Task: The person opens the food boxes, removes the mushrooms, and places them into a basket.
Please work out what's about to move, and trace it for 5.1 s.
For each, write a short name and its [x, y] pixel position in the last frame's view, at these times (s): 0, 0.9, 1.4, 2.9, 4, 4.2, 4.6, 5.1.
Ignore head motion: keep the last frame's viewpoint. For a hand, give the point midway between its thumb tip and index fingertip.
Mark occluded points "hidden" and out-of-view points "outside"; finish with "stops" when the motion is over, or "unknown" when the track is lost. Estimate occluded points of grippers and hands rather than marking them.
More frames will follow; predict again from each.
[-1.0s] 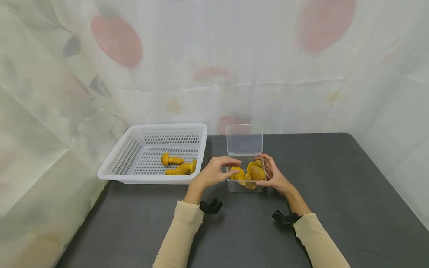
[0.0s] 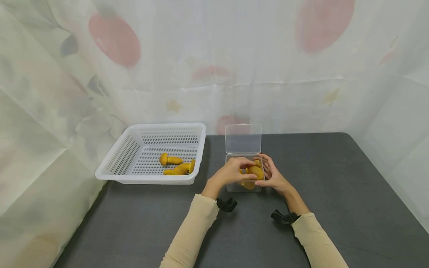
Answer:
yellow mushroom with a round brownish cap: [255, 173] [253, 170] [251, 168] [225, 158] [189, 154] [186, 155] [183, 157] [185, 162]
left hand: [252, 172] [252, 168] [248, 166] [221, 159] [184, 154] [181, 155] [178, 157] [183, 156]

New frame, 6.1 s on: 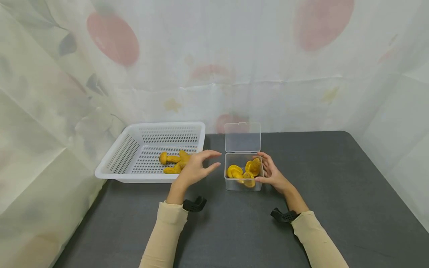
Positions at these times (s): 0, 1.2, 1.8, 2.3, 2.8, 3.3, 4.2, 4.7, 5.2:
yellow mushroom with a small cap: [249, 179] [249, 180] [247, 176] [245, 171] [244, 166] [241, 164] [211, 154] [200, 148] [190, 145]
left hand: [216, 162] [249, 177] [242, 173] [242, 169] [240, 165] [233, 161] [198, 154] [187, 149] [177, 146]

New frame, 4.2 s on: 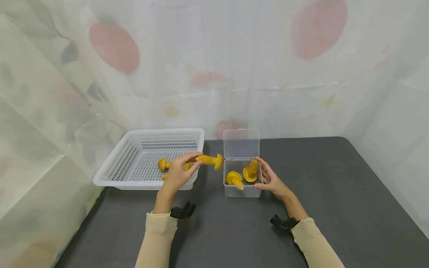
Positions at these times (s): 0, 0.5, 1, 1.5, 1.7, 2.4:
yellow mushroom with a small cap: [210, 161] [199, 155] [189, 152] [183, 149] [182, 149] [189, 152]
left hand: [198, 160] [186, 156] [176, 153] [171, 150] stops

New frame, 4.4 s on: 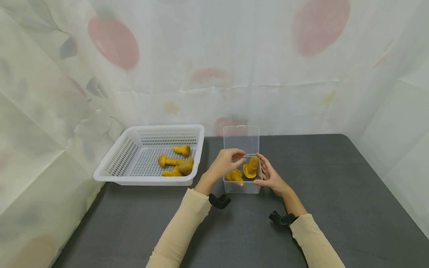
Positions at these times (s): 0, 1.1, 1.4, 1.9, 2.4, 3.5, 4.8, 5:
yellow mushroom with a wide cap: [251, 167] [251, 170] [250, 171] [248, 171] [248, 169] [236, 154] [196, 144] [190, 145]
left hand: [242, 158] [251, 166] [247, 170] [246, 170] [244, 166] [226, 151] [183, 144] [178, 144]

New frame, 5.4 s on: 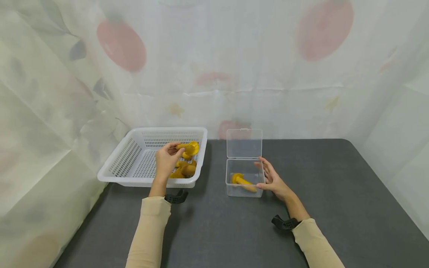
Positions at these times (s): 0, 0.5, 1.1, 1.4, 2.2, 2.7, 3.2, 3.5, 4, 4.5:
left hand: [178, 146] [178, 149] [194, 153] [207, 156] [234, 166] [241, 171] [238, 178] [238, 183] stops

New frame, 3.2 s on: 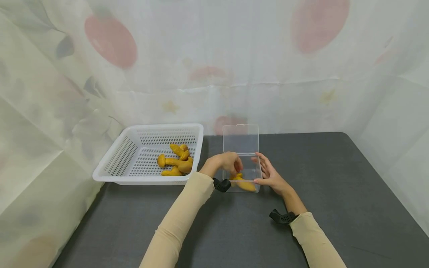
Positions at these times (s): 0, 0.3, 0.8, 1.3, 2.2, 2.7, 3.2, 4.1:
yellow mushroom with a long tapered stem: [243, 183] [244, 184] [244, 185] [244, 184] [243, 173] [241, 162] [232, 159] [200, 149]
left hand: [235, 174] [235, 178] [236, 180] [236, 179] [235, 169] [231, 162] [221, 159] [189, 152]

